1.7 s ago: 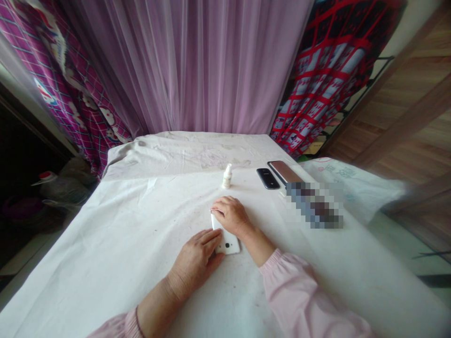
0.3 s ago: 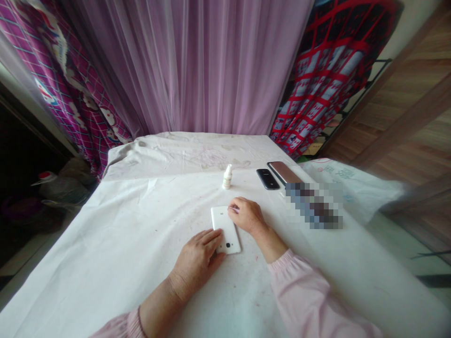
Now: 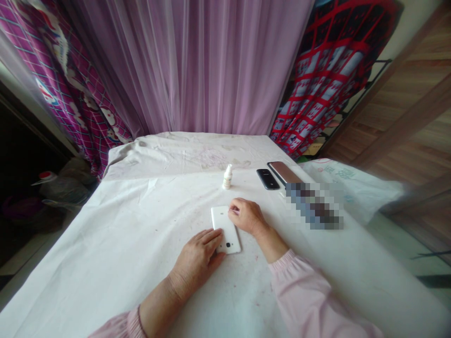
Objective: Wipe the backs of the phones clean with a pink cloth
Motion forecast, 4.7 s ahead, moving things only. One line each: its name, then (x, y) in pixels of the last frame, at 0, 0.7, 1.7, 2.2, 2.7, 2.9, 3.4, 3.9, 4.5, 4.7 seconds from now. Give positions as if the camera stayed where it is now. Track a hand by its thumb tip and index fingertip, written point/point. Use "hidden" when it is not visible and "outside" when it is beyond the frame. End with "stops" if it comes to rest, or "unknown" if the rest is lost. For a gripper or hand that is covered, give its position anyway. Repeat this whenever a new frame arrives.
pink cloth: (235, 210) hidden (235, 208) hidden hidden hidden hidden hidden (252, 232) (239, 215)
right hand: (233, 211)/(231, 212) (215, 209)/(212, 211) (234, 206)/(231, 208) (234, 212)/(232, 215) (218, 211)/(216, 215) (216, 208)/(214, 212) (222, 204)/(220, 207) (233, 205)/(231, 207) (233, 224)/(231, 224) (231, 219)/(231, 220)

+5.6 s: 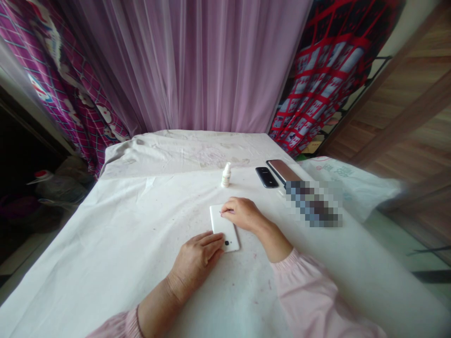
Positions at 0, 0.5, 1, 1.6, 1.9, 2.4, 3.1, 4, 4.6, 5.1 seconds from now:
white smartphone: (224, 228) (224, 231) (224, 230) (224, 231) (224, 231) (225, 234) (225, 233) (225, 233) (225, 237) (226, 229)
pink cloth: hidden hidden hidden (222, 214) (222, 215) (223, 222) (221, 218) (219, 216) (221, 223) (233, 216)
left hand: (221, 249)/(228, 241) (222, 249)/(227, 242) (223, 250)/(227, 244) (222, 285)/(226, 250) (220, 281)/(226, 250) (219, 279)/(225, 251) stops
right hand: (223, 213)/(221, 215) (213, 215)/(211, 216) (214, 216)/(212, 217) (214, 211)/(211, 212) (214, 213)/(211, 215) (216, 226)/(213, 229) (215, 218)/(212, 220) (213, 214)/(211, 217) (215, 224)/(212, 227) (227, 221)/(225, 221)

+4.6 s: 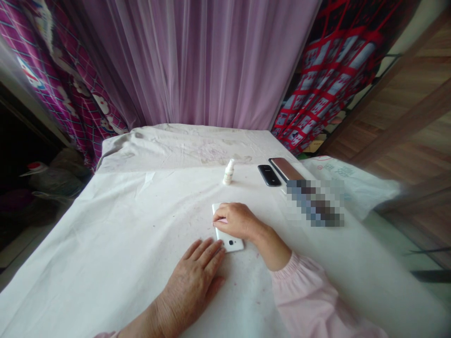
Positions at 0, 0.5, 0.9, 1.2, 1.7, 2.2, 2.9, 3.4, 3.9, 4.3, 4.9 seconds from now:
white smartphone: (228, 236) (228, 227) (228, 226) (227, 226) (225, 228) (225, 233) (225, 226) (225, 227) (225, 233) (226, 228) (226, 228)
pink cloth: (223, 221) (236, 214) (243, 210) (254, 227) (228, 213) (219, 219) (240, 209) (230, 214) (222, 219) (232, 215) (232, 216)
right hand: (217, 222)/(214, 225) (230, 219)/(228, 219) (237, 216)/(234, 217) (234, 215)/(232, 216) (222, 215)/(220, 216) (213, 220)/(211, 222) (233, 214)/(230, 216) (224, 217)/(222, 219) (216, 220)/(213, 223) (226, 219)/(224, 219) (227, 220)/(225, 222)

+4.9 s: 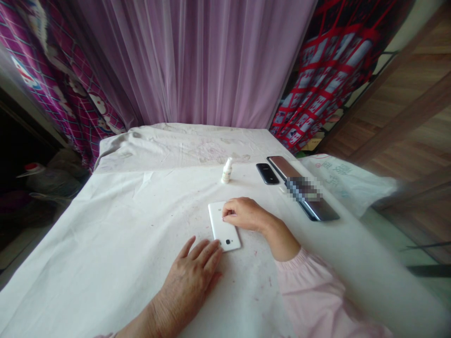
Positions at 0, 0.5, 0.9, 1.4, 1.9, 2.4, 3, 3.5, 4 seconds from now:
pink cloth: (230, 214) (220, 218) (225, 217) (253, 228) (226, 217) (227, 217) (252, 228) (224, 217) (228, 216)
right hand: (226, 218)/(224, 220) (214, 219)/(211, 222) (219, 219)/(217, 221) (232, 218)/(230, 219) (220, 219)/(218, 221) (220, 220)/(218, 222) (232, 217)/(230, 218) (220, 218)/(218, 220) (221, 219)/(220, 220)

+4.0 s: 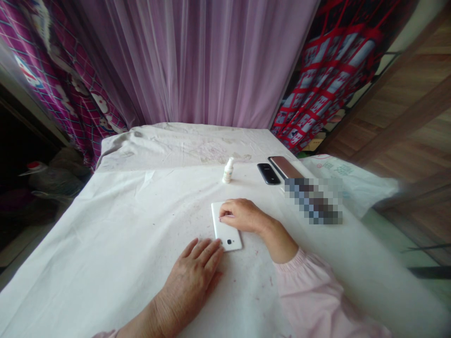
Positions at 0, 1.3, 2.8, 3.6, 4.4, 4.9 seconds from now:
pink cloth: (228, 216) (222, 217) (250, 231) (252, 227) (252, 230) (251, 232)
right hand: (222, 219)/(221, 220) (217, 219)/(215, 222) (233, 220)/(229, 221) (231, 213)/(229, 214) (230, 204)/(229, 206) (234, 227)/(232, 227)

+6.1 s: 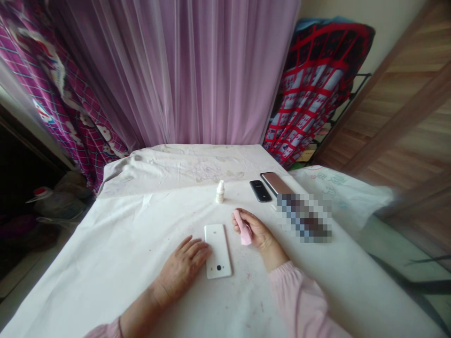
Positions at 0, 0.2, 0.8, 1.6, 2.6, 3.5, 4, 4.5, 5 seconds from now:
white smartphone: (217, 250) (217, 250) (209, 245) (211, 257) stops
pink cloth: (242, 228) (243, 227) (244, 226) (224, 236) (223, 236) (222, 241) (223, 242) (225, 240) (226, 239)
left hand: (198, 259)/(212, 253) (204, 242)/(226, 236) (195, 255)/(202, 234) (202, 282)/(199, 261) stops
right hand: (238, 214)/(237, 213) (237, 213)/(236, 212) (241, 214)/(237, 214) (224, 233)/(218, 232) (223, 232)/(218, 232) (221, 238)/(217, 239) (223, 239)/(219, 239) (217, 246)/(212, 247) (228, 237)/(223, 236)

